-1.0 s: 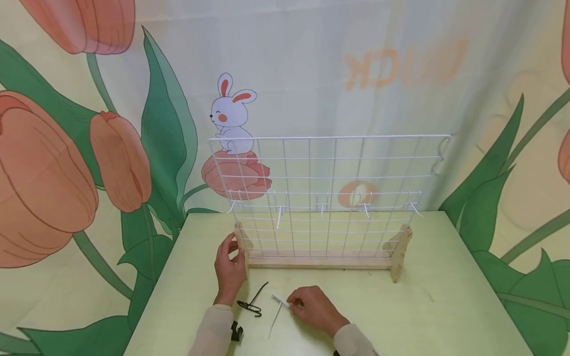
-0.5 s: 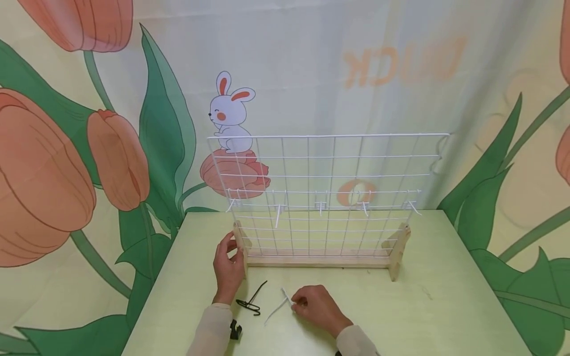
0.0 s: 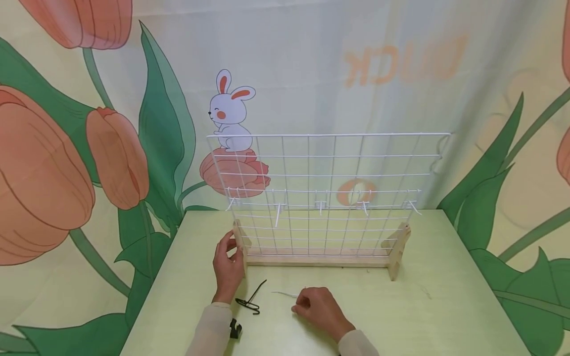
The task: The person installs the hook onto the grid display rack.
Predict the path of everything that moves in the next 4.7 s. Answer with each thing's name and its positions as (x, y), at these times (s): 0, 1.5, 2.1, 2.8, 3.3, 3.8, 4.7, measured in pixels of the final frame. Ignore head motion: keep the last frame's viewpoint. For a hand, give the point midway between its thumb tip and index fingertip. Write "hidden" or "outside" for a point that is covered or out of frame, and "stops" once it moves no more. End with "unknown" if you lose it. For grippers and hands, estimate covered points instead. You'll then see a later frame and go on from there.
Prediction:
white wire hook: (292, 297) (298, 302) (298, 303) (295, 307) stops
right hand: (294, 298) (307, 288) (305, 297) (295, 308) (294, 306) (299, 291) (300, 300)

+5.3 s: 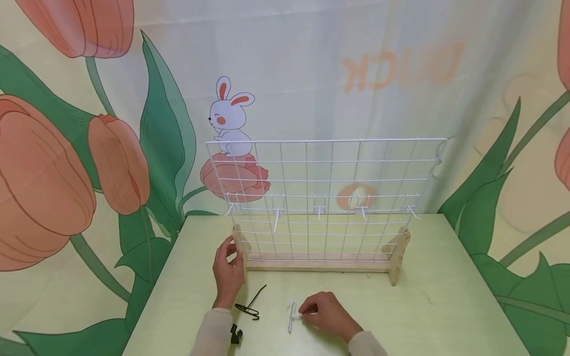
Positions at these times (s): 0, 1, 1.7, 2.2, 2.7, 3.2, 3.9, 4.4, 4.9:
white wire hook: (295, 315) (306, 304) (327, 279) (348, 260) (363, 249) (377, 236) (379, 236) (377, 239) (380, 241)
right hand: (300, 305) (308, 288) (329, 268) (348, 253) (362, 245) (375, 236) (375, 235) (373, 241) (375, 247)

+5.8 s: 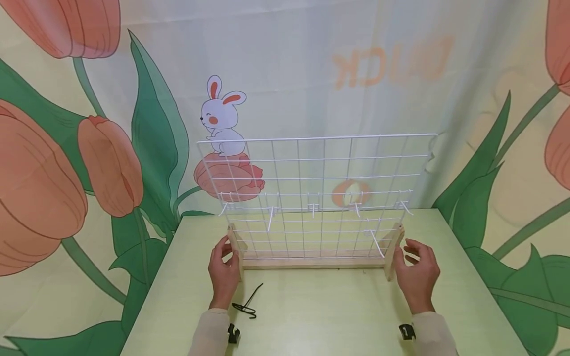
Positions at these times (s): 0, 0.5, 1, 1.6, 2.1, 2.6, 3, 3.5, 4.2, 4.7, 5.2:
left hand: (238, 238) (238, 239) (238, 240) (237, 250) (243, 264) (247, 277) (247, 288) (247, 294) (250, 300) (253, 303) (258, 304)

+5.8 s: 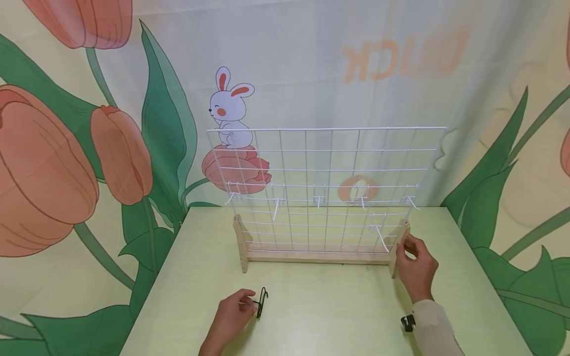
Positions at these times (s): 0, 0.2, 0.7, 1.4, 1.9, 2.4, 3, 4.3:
black wire hook: (258, 302) (258, 302) (258, 302) (259, 305) (259, 305) (259, 300) (261, 285) (268, 261)
left hand: (259, 291) (256, 286) (259, 290) (259, 297) (259, 297) (258, 293) (259, 281) (267, 258)

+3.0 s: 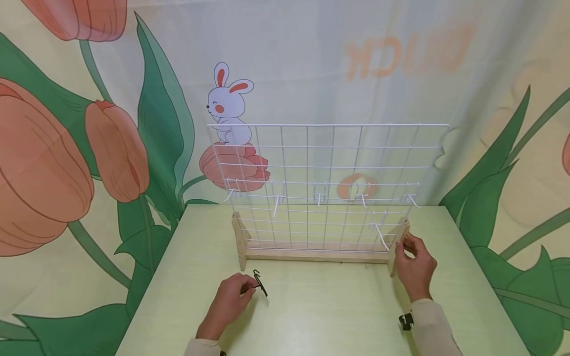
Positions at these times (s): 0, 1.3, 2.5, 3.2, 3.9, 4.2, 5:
black wire hook: (259, 284) (266, 260) (289, 237) (294, 222) (296, 216) stops
left hand: (258, 280) (266, 256) (287, 235) (291, 221) (295, 215) stops

